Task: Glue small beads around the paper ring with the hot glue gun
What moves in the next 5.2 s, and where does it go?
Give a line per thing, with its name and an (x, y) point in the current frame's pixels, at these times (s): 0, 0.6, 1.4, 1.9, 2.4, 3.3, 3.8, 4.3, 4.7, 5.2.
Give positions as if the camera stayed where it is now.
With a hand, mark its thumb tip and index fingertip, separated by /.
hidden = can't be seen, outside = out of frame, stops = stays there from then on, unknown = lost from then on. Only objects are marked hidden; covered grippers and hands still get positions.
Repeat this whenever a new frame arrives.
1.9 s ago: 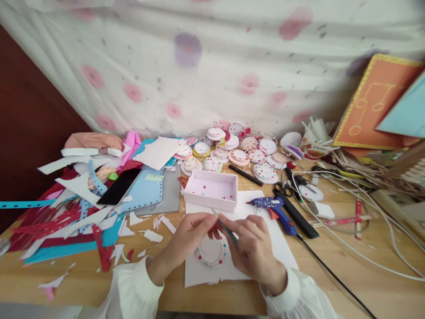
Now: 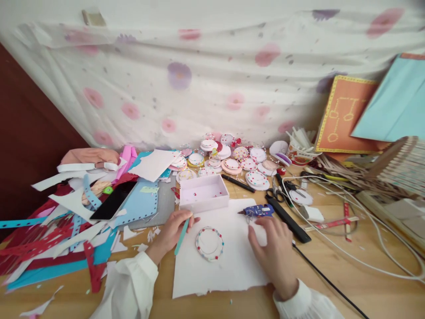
teal tweezers: (182, 236) (178, 242) (183, 244) (183, 246) (183, 247) (183, 247) (183, 246) (185, 246) (213, 248) (243, 212)
blue hot glue gun: (262, 212) (268, 212) (238, 215) (239, 214) (239, 215) (239, 216) (250, 211) (260, 214) (268, 220) (268, 220)
small white bead: hidden (198, 220) (204, 225) (204, 225) (204, 225) (204, 225) (203, 226) (199, 218) (208, 216) (219, 213)
left hand: (194, 211)/(190, 229) (199, 226)/(185, 241) (199, 231)/(190, 243) (200, 233)/(191, 245) (200, 233)/(190, 245) (200, 233)/(190, 245) (199, 233)/(190, 246) (199, 224)/(194, 240) (210, 215)/(207, 229) (203, 216)/(200, 233)
right hand: (248, 227)/(253, 225) (262, 221)/(275, 215) (236, 223)/(243, 220) (236, 223)/(243, 220) (236, 223)/(241, 220) (237, 223)/(241, 219) (242, 219)/(251, 214) (259, 223)/(266, 214) (218, 247)/(207, 239) (239, 210)/(241, 210)

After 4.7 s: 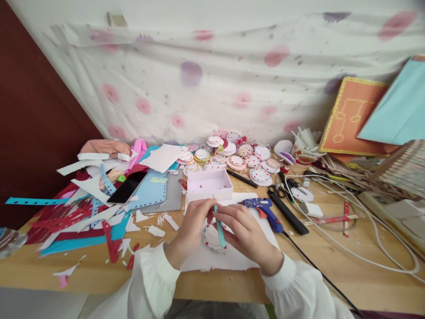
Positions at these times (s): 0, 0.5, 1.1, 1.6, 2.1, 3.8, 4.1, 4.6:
teal tweezers: (219, 227) (247, 201) (232, 208) (231, 210) (232, 209) (250, 206) (252, 207) (237, 194)
small white bead: (214, 203) (224, 201) (214, 217) (213, 217) (213, 216) hidden hidden hidden
left hand: (217, 200)/(214, 212) (209, 203)/(206, 218) (210, 220)/(208, 224) (211, 220)/(209, 224) (212, 219)/(210, 224) (243, 273)/(263, 292) (203, 196)/(206, 185) (195, 201)/(202, 202)
right hand: (223, 226)/(214, 218) (243, 199)/(244, 199) (229, 210)/(228, 210) (228, 211)/(228, 211) (228, 211)/(229, 211) (244, 206)/(246, 206) (243, 204)/(247, 205) (228, 194)/(229, 192)

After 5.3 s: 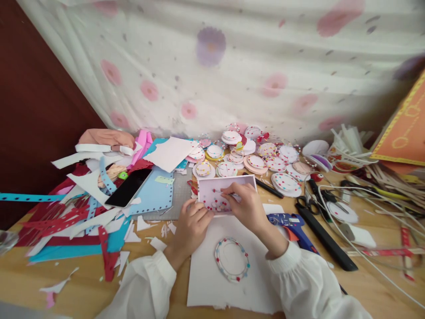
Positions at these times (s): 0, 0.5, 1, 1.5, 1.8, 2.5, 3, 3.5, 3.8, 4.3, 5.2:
teal tweezers: (234, 196) (235, 198) (241, 198) (270, 225) (263, 229) (256, 231) (256, 230) (256, 230) (256, 230) (260, 229) (198, 236)
small red bead: hidden hidden hidden (239, 213) (233, 220) (229, 220) (229, 220) (231, 221) (231, 221) (234, 215) (225, 214)
left hand: (207, 214)/(215, 215) (207, 214)/(215, 215) (207, 214)/(216, 215) (206, 209)/(216, 199) (223, 218)/(227, 220) (225, 222)/(227, 222) (226, 221)/(228, 222) (228, 222)/(229, 224) (228, 222)/(229, 225) (225, 218)/(227, 221) (210, 207)/(203, 228)
right hand: (227, 195)/(225, 197) (228, 196)/(228, 199) (233, 198)/(234, 201) (263, 223)/(269, 225) (257, 228)/(263, 233) (250, 229)/(251, 232) (251, 229)/(253, 232) (251, 229)/(254, 232) (251, 230)/(254, 232) (259, 230)/(262, 234) (283, 239)/(280, 221)

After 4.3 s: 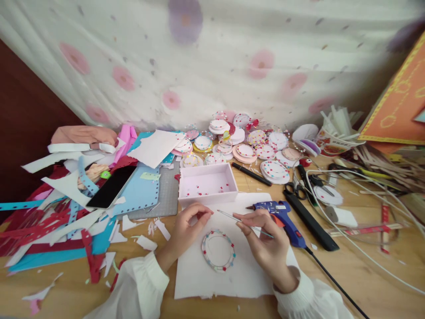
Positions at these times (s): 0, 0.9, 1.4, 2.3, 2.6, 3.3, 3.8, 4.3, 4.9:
teal tweezers: (243, 222) (180, 234) (185, 238) (188, 242) stops
blue hot glue gun: (280, 216) (280, 216) (283, 212) (247, 204) (249, 204) (248, 205) (248, 205) (248, 205) (269, 206)
small red bead: (218, 210) (208, 209) (203, 209) (209, 213) (209, 213) (209, 213) (209, 213) (209, 214) (206, 213)
left hand: (209, 213)/(212, 216) (192, 204)/(186, 226) (202, 213)/(190, 234) (207, 218)/(193, 240) (208, 218)/(193, 240) (207, 218)/(193, 240) (207, 219)/(194, 240) stops
right hand: (242, 223)/(244, 228) (264, 231)/(261, 214) (277, 220)/(293, 215) (245, 214)/(253, 209) (246, 214)/(254, 210) (246, 216)/(254, 209) (247, 215)/(254, 208) (247, 216)/(254, 210) (263, 219)/(277, 209)

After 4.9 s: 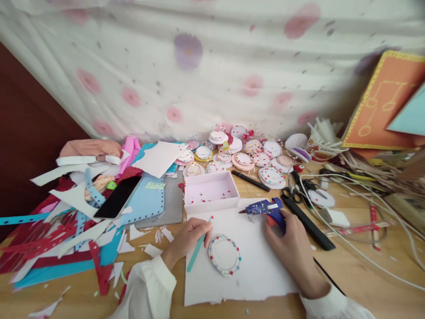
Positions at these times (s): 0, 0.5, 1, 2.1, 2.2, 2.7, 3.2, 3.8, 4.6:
teal tweezers: (198, 248) (195, 242) hidden (240, 227) (239, 227) (239, 227) (240, 230) (240, 235) (254, 226)
blue hot glue gun: (270, 210) (276, 219) stops
small red bead: (212, 218) (204, 210) hidden (218, 237) stops
left hand: (213, 222)/(203, 247) (203, 214)/(207, 235) (202, 214)/(203, 229) (214, 241)/(211, 247) (214, 242)/(210, 247) (215, 242)/(210, 247) (215, 243)/(210, 247) (216, 242)/(211, 247) (213, 228)/(211, 240)
right hand: (264, 222)/(277, 212) (217, 264)/(194, 254) (202, 239)/(200, 244) (237, 229)/(237, 227) (237, 229)/(236, 228) (237, 230)/(236, 228) (237, 232)/(236, 231) (237, 237)/(234, 236) (247, 228)/(249, 222)

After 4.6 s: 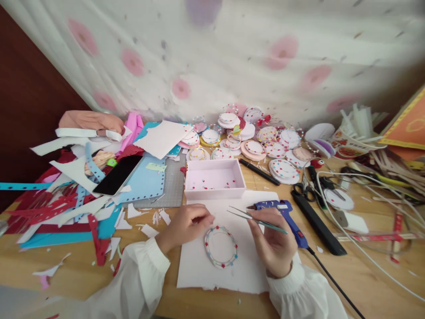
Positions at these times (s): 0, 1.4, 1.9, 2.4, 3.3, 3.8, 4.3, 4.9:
teal tweezers: (259, 222) (256, 215) (264, 214) (263, 215) (228, 187) (229, 186) (225, 189) (225, 190)
left hand: (212, 217)/(208, 228) (203, 202)/(207, 192) (205, 199)/(206, 197) (203, 206)/(206, 204) (203, 209)/(206, 203) stops
right hand: (251, 222)/(253, 217) (247, 215)/(248, 211) (255, 212)/(260, 208) (256, 216)/(264, 213) (228, 188)/(224, 191) (229, 186)/(225, 189) (222, 188)/(220, 192) (223, 188)/(219, 193)

